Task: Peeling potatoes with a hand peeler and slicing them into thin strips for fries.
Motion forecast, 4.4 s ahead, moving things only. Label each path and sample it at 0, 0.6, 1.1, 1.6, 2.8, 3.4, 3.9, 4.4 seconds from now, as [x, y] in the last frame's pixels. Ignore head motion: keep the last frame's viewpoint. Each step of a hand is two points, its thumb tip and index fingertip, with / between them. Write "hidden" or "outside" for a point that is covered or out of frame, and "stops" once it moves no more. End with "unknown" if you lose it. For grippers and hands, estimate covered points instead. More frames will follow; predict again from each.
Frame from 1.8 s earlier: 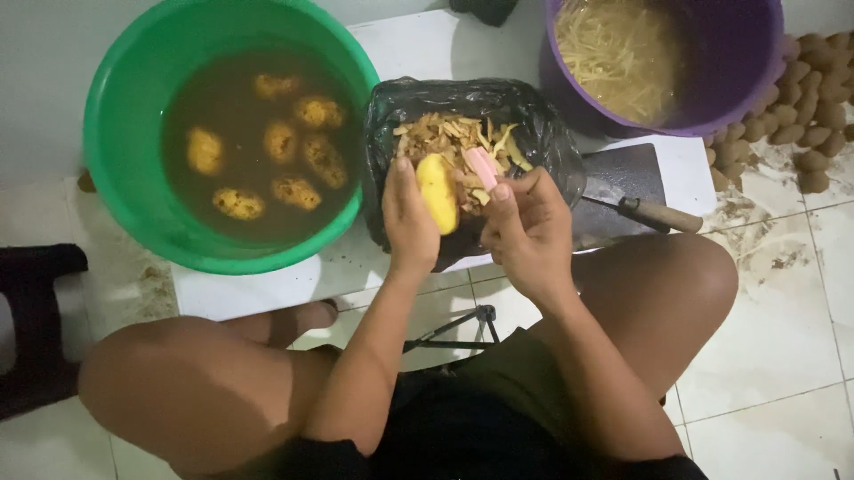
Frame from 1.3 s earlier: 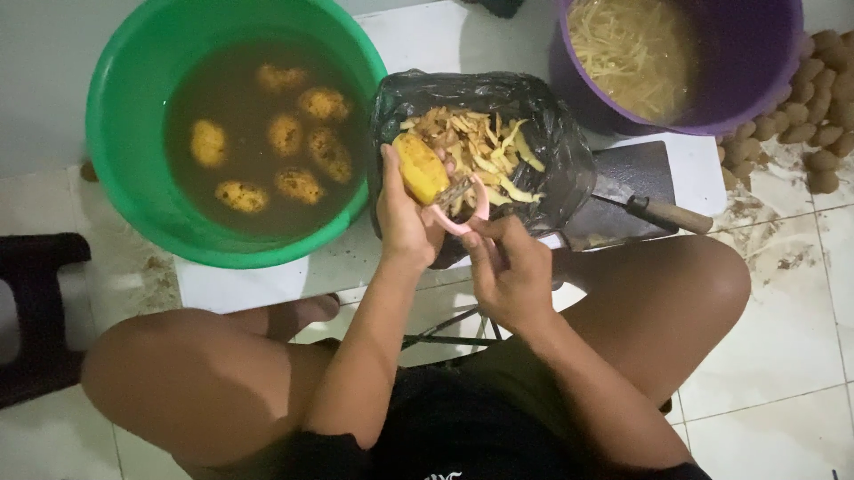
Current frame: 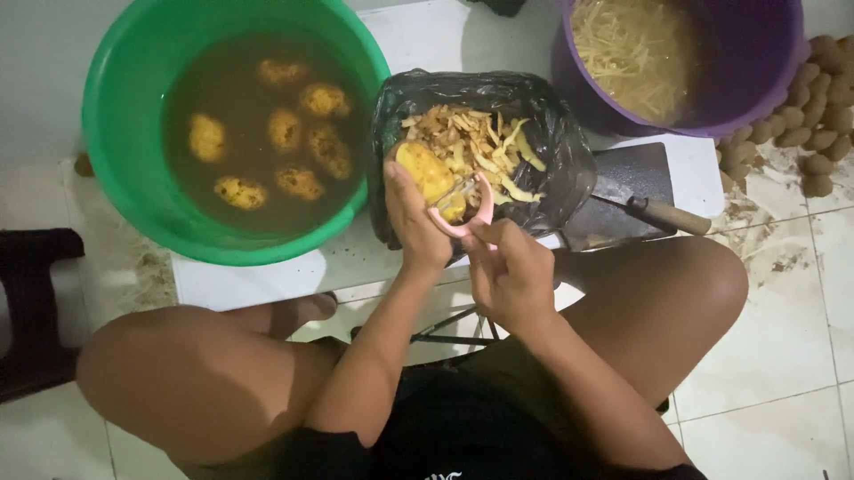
yellow peeled potato: [430, 179] [441, 181] [447, 180] [454, 184] [423, 173] [421, 175] [437, 181] [437, 177]
pink hand peeler: [471, 223] [473, 219] [476, 211] [481, 202] [471, 228] [466, 231] [475, 224] [474, 218]
left hand: [382, 173]/[411, 145] [408, 167]/[445, 141] [413, 174]/[439, 144] [430, 174]/[441, 147] [374, 149]/[433, 154] [375, 152]/[428, 156] [386, 166]/[437, 151] [401, 169]/[438, 144]
right hand: [471, 237]/[475, 235] [473, 233]/[476, 231] [476, 224]/[475, 223] [485, 212]/[483, 211] [472, 242]/[473, 237] [467, 245]/[468, 245] [474, 235]/[477, 234] [474, 230]/[476, 229]

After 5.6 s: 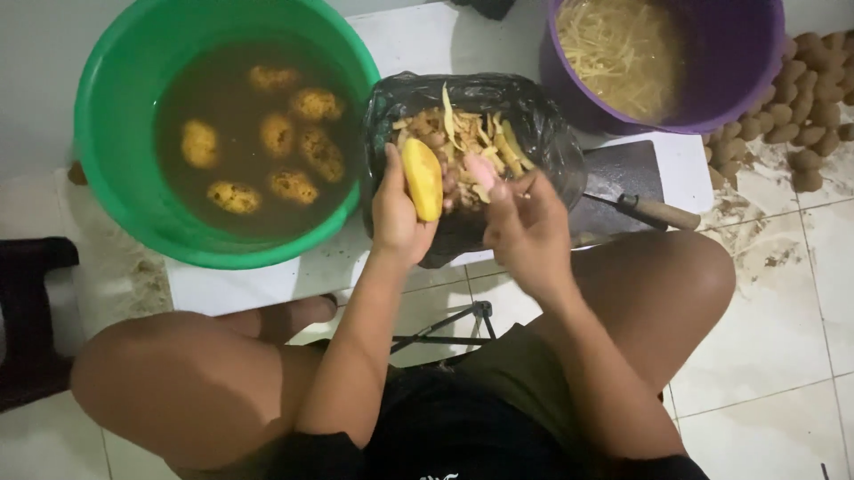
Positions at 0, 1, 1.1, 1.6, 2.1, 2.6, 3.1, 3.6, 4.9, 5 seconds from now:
yellow peeled potato: [422, 179] [418, 183] [419, 184] [441, 185] [459, 209] [430, 189] [426, 186] [441, 195] [441, 187] [442, 186]
pink hand peeler: [483, 175] [451, 226] [451, 226] [462, 206] [472, 187] [497, 170] [456, 229] [464, 212] stops
left hand: [389, 142]/[431, 160] [372, 156]/[423, 162] [383, 155]/[434, 158] [408, 176]/[449, 166] [442, 178]/[466, 170] [389, 146]/[452, 177] [393, 148]/[434, 156] [459, 211]/[410, 165] [410, 170]/[450, 170] [443, 174]/[443, 168]
right hand: [500, 187]/[504, 198] [455, 241]/[454, 239] [456, 240]/[456, 239] [459, 220]/[465, 220] [474, 201]/[475, 204] [512, 180]/[511, 187] [459, 242]/[461, 238] [468, 224]/[467, 221] [462, 225]/[470, 235] [464, 222]/[468, 237]

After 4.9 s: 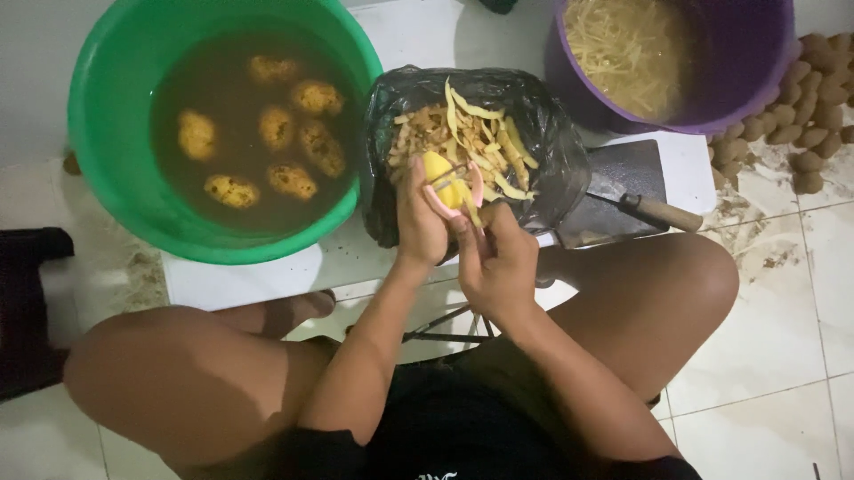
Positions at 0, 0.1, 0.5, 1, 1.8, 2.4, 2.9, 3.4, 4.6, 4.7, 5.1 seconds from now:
yellow peeled potato: [443, 184] [443, 183] [430, 181] [424, 173] [435, 155] [450, 178] [448, 180] [443, 186] [455, 169] [453, 170] [451, 187]
pink hand peeler: [462, 209] [461, 208] [506, 161] [509, 177] [528, 177] [482, 209] [476, 209] [484, 177] [492, 193] [490, 193] [479, 185]
left hand: [411, 166]/[452, 166] [445, 170]/[445, 165] [415, 143]/[433, 153] [389, 137]/[435, 132] [398, 139]/[432, 144] [427, 143]/[460, 155] [447, 180]/[448, 165] [450, 190]/[432, 162] [454, 196]/[448, 147] [453, 197]/[445, 146] [445, 218]/[448, 177]
right hand: [464, 222]/[471, 232] [466, 219]/[470, 234] [516, 171]/[516, 186] [510, 194]/[513, 183] [530, 190]/[519, 176] [470, 223]/[479, 210] [466, 221]/[469, 214] [494, 195]/[486, 191] [485, 203]/[486, 207] [482, 200]/[480, 199] [485, 194]/[484, 193]

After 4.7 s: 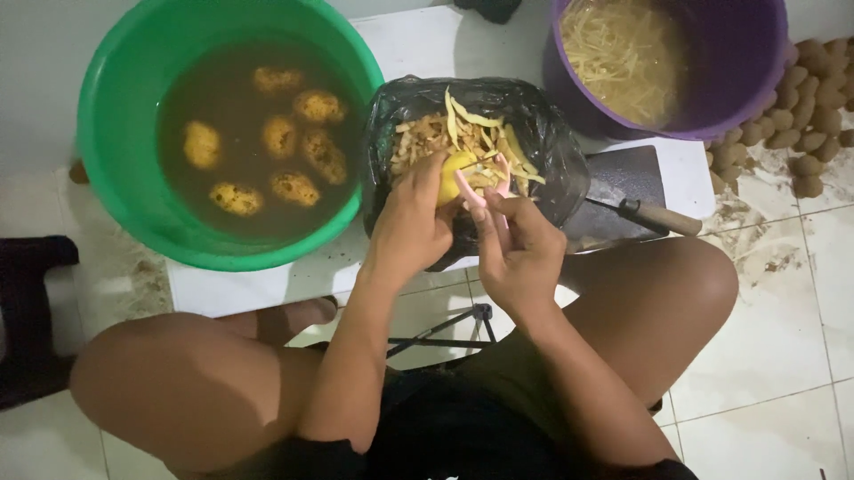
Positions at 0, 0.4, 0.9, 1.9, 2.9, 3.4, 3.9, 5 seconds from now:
yellow peeled potato: [454, 176] [451, 193] [438, 189] [446, 184] [418, 164] [408, 165] [432, 153] [688, 14]
pink hand peeler: [490, 199] [479, 191] [510, 181] [489, 214] [507, 181] [461, 180] [475, 176] [515, 165]
left hand: [454, 203]/[445, 152] [446, 223]/[449, 183] [468, 214]/[466, 180] [465, 200]/[440, 158] [401, 145]/[420, 152] [379, 135]/[414, 156] [395, 140]/[439, 140] [685, 26]/outside
right hand: [483, 206]/[481, 205] [485, 200]/[484, 198] [513, 198]/[512, 191] [483, 224]/[483, 211] [509, 199]/[507, 179] [467, 213]/[456, 166] [476, 206]/[468, 184] [672, 36]/[697, 23]

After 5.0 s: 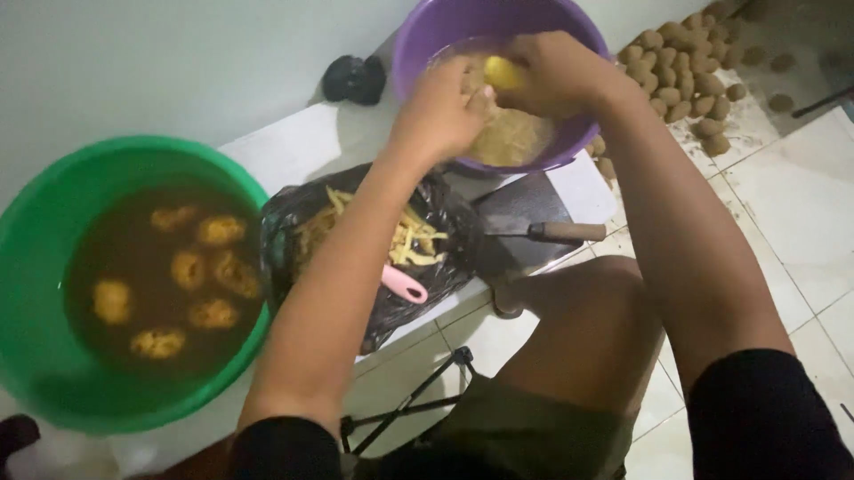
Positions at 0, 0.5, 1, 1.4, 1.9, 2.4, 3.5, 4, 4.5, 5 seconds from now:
yellow peeled potato: [502, 72] [501, 113] [500, 101] [500, 92] hidden hidden hidden hidden [526, 114] [512, 85]
left hand: [490, 90]/[471, 61] [459, 144]/[481, 96] [474, 128]/[488, 81] [459, 129]/[478, 80] [466, 124]/[485, 92] [459, 138]/[473, 97] [460, 124]/[481, 68] [459, 124]/[478, 85] [480, 76]/[501, 52] [472, 93]/[480, 16]
right hand: [494, 93]/[515, 75] [499, 118]/[517, 130] [504, 106]/[514, 127] [528, 94]/[519, 81] [492, 104]/[497, 104] [519, 127]/[498, 96] [515, 112]/[494, 86] [492, 99]/[493, 71] [517, 70]/[523, 58] [516, 97]/[516, 71]

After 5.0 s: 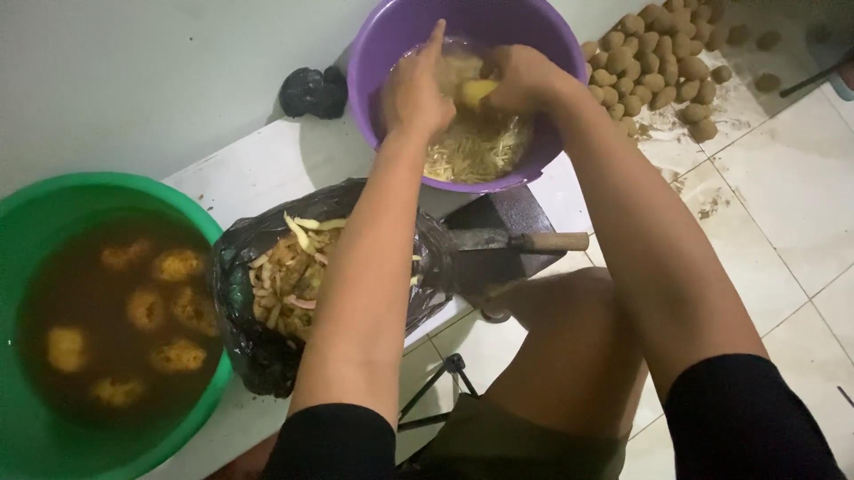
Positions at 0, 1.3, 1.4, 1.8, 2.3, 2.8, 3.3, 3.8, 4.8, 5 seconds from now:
yellow peeled potato: [480, 92] [486, 73] [485, 60] [475, 63] [456, 78] [444, 85] [378, 85] [245, 223] [206, 213] [196, 224]
black plastic bag of peels: [327, 281] [327, 281] [327, 281] [327, 281] [327, 281] [327, 281] [327, 281] [345, 281] [294, 164] [287, 157]
left hand: [438, 104]/[439, 19] [448, 72]/[461, 79] [462, 36]/[476, 46] [483, 64]/[468, 56] [467, 95]/[464, 87] [460, 105]/[450, 73] [387, 72]/[380, 61] [252, 205]/[254, 182] [184, 194]/[206, 174] [173, 210]/[197, 184]
right hand: [485, 105]/[485, 75] [480, 79]/[485, 56] [488, 70]/[484, 30] [485, 80]/[481, 74] [485, 75]/[491, 48] [494, 89]/[501, 101] [445, 118]/[446, 86] [346, 398]/[265, 342] [303, 196]/[232, 153] [286, 188]/[215, 142]

